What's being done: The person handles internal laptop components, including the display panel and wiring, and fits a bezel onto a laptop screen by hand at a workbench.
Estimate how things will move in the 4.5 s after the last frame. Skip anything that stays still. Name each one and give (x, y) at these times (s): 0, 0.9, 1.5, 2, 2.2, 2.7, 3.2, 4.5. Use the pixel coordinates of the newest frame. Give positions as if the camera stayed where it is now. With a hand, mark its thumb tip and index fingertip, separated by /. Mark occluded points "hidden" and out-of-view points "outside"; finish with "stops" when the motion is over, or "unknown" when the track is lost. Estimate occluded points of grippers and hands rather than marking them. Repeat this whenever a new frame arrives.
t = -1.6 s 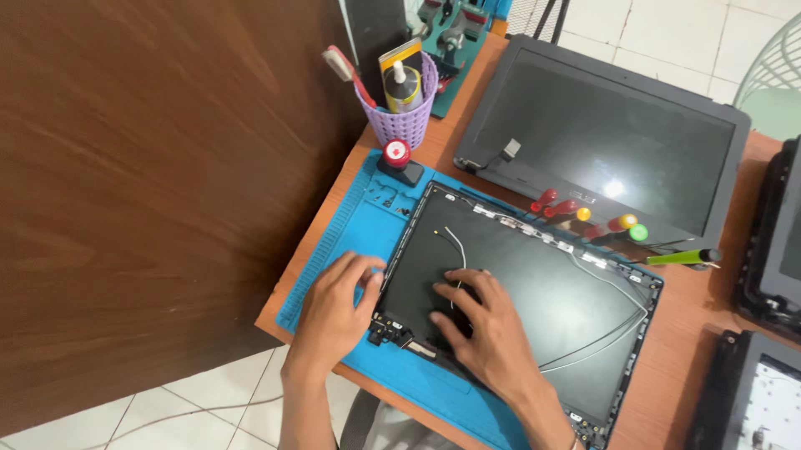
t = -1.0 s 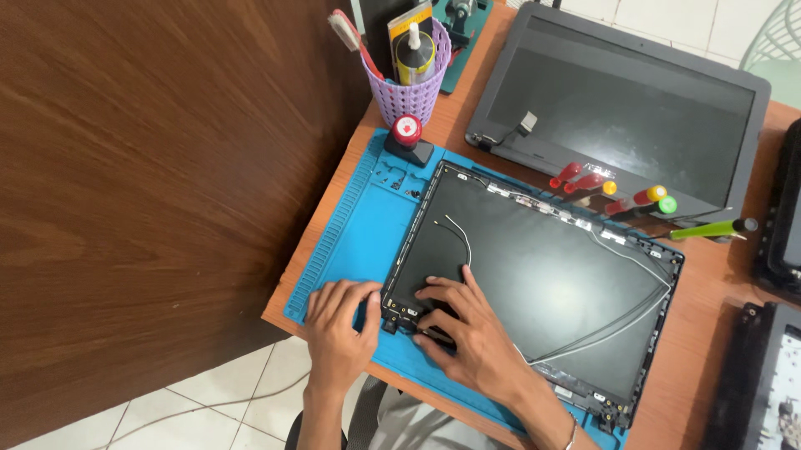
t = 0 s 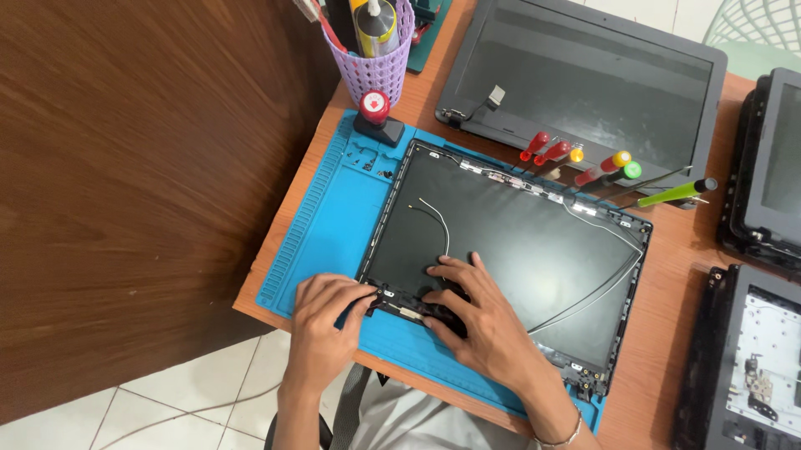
left hand: (369, 299)/(369, 290) (373, 308)/(372, 297) (375, 301)/(371, 295) (380, 295)/(378, 289) (383, 292)/(378, 287) (384, 287)/(377, 285) (383, 299)/(379, 291) (348, 307)/(357, 296)
right hand: (427, 324)/(426, 304) (420, 333)/(399, 313) (420, 335)/(405, 310) (422, 340)/(400, 311) (421, 339)/(401, 306) (422, 338)/(399, 309) (418, 341)/(401, 304) (394, 318)/(393, 297)

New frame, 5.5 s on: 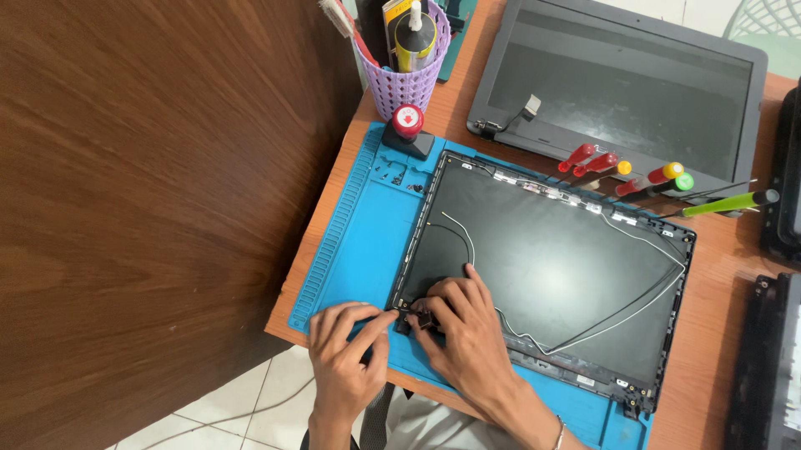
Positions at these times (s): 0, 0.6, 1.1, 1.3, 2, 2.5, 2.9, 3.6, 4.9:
right hand: (415, 323)/(421, 310) (414, 313)/(422, 299) (413, 310)/(421, 300) (413, 311)/(421, 297) (414, 315)/(424, 303) (413, 311)/(424, 300) (411, 306)/(423, 294) (411, 310)/(423, 304) (435, 323)/(429, 307)

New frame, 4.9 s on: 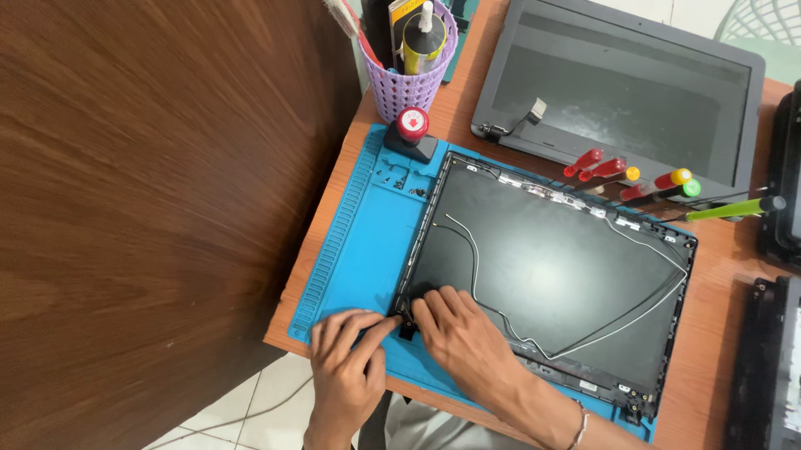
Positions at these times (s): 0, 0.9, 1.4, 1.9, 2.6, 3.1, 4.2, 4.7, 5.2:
thin gray display cable: (423, 229) (422, 230) (420, 236) (417, 240) (416, 242) (411, 241) (410, 243) (410, 248) (402, 238)
left hand: (376, 340)/(393, 319) (375, 339)/(391, 318) (391, 330)/(385, 313) (401, 307)/(394, 291) (398, 283)/(393, 273) (401, 276)/(394, 273) (399, 265)/(391, 255) (406, 262)/(400, 263) (405, 239)/(398, 232)
right hand: (438, 332)/(432, 316) (418, 321)/(432, 311) (421, 327)/(431, 316) (423, 331)/(430, 322) (424, 333)/(431, 321) (428, 337)/(434, 323) (424, 327)/(432, 319) (425, 326)/(433, 314) (425, 320)/(434, 304)

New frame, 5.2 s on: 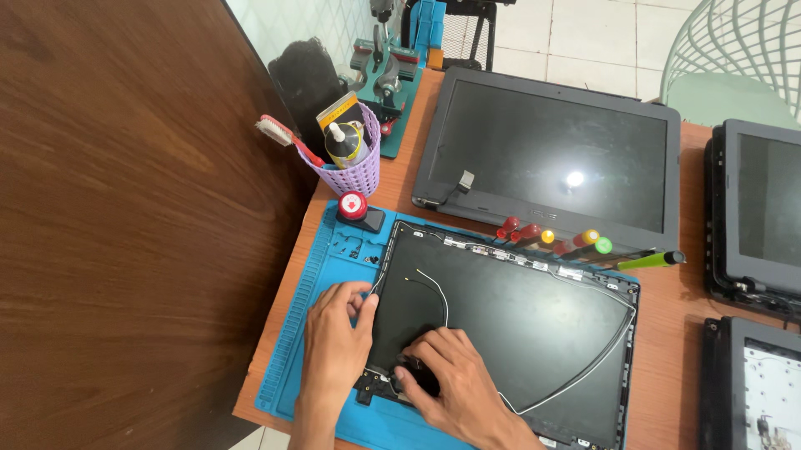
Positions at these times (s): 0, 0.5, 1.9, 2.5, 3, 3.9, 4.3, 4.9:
thin gray display cable: (372, 295) (376, 289) (373, 285) (370, 287) (370, 285) (369, 283) (374, 267) (373, 271)
left hand: (374, 296)/(368, 289) (377, 287)/(374, 285) (379, 256)/(371, 264) (383, 251)/(374, 258) (385, 247)/(381, 250) (386, 239)/(388, 237) (393, 253)/(391, 257) (393, 252)/(390, 254)
right hand: (399, 374)/(407, 357) (399, 368)/(407, 355) (401, 367)/(406, 355) (422, 343)/(424, 325) (425, 339)/(425, 322) (429, 339)/(427, 321) (429, 336)/(429, 319) (436, 334)/(437, 316)

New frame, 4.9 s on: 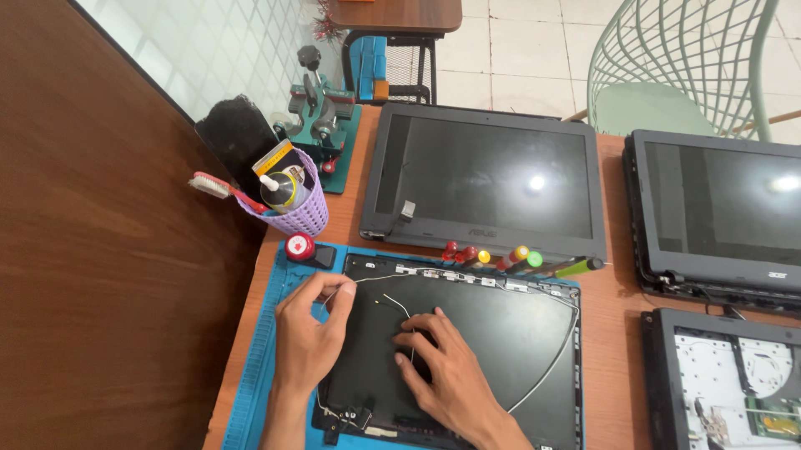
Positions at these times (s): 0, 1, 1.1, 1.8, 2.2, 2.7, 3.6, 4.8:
thin gray display cable: (330, 306) (343, 326) (344, 323) (406, 273) (410, 272) (417, 271) (413, 286) (344, 348)
left hand: (349, 286)/(347, 288) (384, 284)/(377, 270) (388, 273)/(376, 250) (401, 281)/(398, 277) (403, 276)/(401, 273) (409, 268)/(406, 269) (409, 291)/(403, 292) (335, 371)/(336, 351)
right hand: (400, 360)/(399, 342) (438, 336)/(440, 313) (439, 336)/(440, 312) (438, 336)/(440, 312) (438, 338)/(439, 312) (438, 337)/(441, 311) (437, 336)/(440, 310) (364, 440)/(358, 416)

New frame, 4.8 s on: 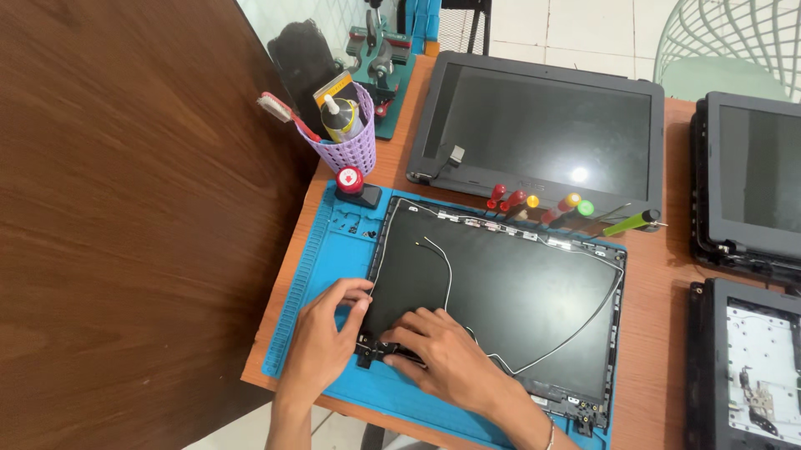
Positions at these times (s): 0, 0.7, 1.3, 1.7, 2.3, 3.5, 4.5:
thin gray display cable: (376, 281) (407, 288) (408, 280) (389, 268) (347, 261) (346, 273) (346, 273)
left hand: (366, 301)/(367, 284) (399, 322)/(401, 318) (434, 324)/(435, 320) (431, 305)/(431, 295) (401, 292)/(399, 277) (359, 286)/(352, 269) (349, 289)/(349, 278)
right hand: (389, 365)/(385, 344) (450, 338)/(453, 327) (474, 339)/(473, 327) (564, 339)/(545, 313) (571, 363)/(558, 343) (583, 336)/(605, 305) (607, 333)/(617, 300)

